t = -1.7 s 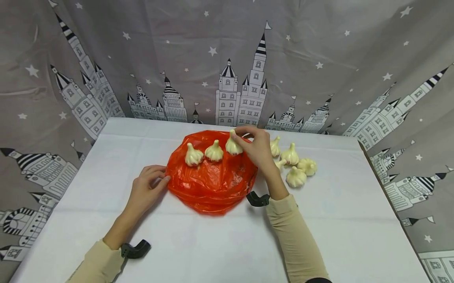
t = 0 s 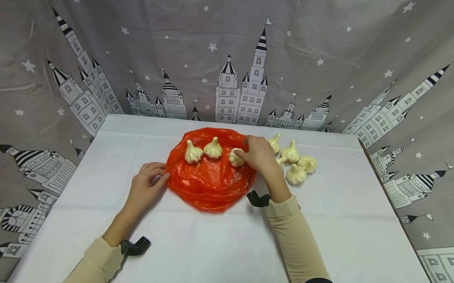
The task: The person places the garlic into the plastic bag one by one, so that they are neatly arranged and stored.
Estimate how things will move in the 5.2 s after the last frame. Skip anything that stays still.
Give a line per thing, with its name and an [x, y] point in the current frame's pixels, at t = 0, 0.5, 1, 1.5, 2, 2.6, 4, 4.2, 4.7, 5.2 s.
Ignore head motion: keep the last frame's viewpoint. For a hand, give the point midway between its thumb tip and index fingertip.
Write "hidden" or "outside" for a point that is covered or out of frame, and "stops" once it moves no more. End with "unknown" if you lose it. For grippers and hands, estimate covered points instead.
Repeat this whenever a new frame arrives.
white garlic bulb: [237, 158] [235, 156] [231, 151] [229, 147] stops
right hand: [231, 151] [233, 148] [230, 143] [226, 135] [224, 136] [227, 135] [263, 148] [271, 150] [296, 149] [287, 159]

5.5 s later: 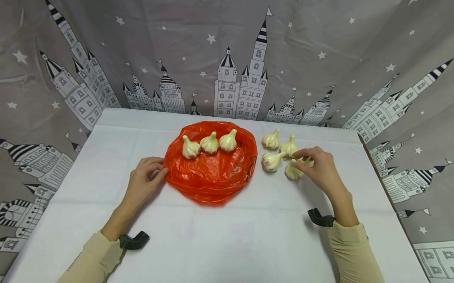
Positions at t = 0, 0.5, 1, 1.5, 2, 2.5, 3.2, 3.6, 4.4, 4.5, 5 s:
white garlic bulb: [294, 171] [292, 171] [291, 174] [290, 174] [290, 170] [284, 164] [262, 159] [244, 153] [221, 144] [220, 144] [210, 145]
right hand: [285, 160] [283, 161] [283, 162] [283, 163] [286, 159] [282, 153] [259, 144] [240, 140] [215, 132] [213, 132] [203, 134]

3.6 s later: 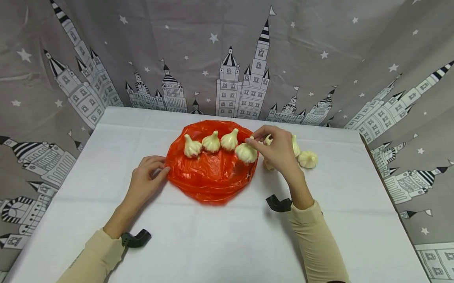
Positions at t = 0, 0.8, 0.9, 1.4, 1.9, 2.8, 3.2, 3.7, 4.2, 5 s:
white garlic bulb: [245, 153] [223, 143] [222, 143] [212, 145] [209, 145] [192, 164] stops
right hand: [241, 140] [217, 131] [216, 131] [205, 133] [201, 133] [181, 152] [182, 150] [191, 144] [199, 145] [235, 145]

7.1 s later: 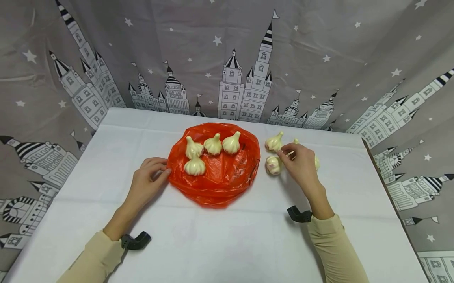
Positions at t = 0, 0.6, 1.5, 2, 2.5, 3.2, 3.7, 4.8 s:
white garlic bulb: [273, 164] [271, 165] [272, 159] [269, 156] [255, 155] [232, 154] [220, 154] [215, 163]
right hand: [272, 151] [271, 154] [271, 149] [268, 146] [253, 144] [227, 143] [212, 143] [202, 149]

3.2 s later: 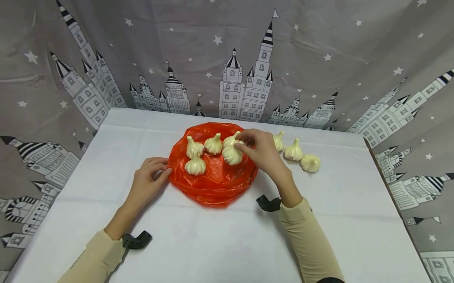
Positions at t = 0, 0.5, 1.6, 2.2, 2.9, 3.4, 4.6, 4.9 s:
white garlic bulb: [233, 154] [221, 154] [215, 162] stops
right hand: [228, 143] [213, 143] [203, 148] [208, 142] [229, 148] [251, 149] [304, 150] [306, 151]

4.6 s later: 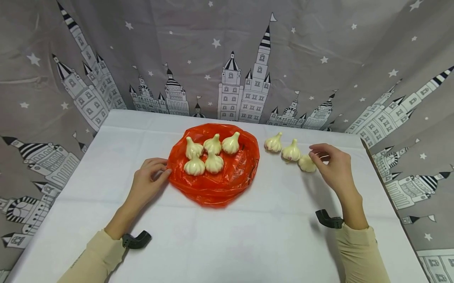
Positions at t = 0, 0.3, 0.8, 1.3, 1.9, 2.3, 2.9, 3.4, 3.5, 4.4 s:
white garlic bulb: [307, 163] [307, 163] [308, 162] [311, 161] [313, 160] [314, 157] [314, 162] [311, 163] [309, 163] [280, 159]
right hand: [302, 150] [303, 152] [304, 158] [309, 154] [313, 153] [316, 151] [313, 150] [309, 150] [307, 150] [274, 148]

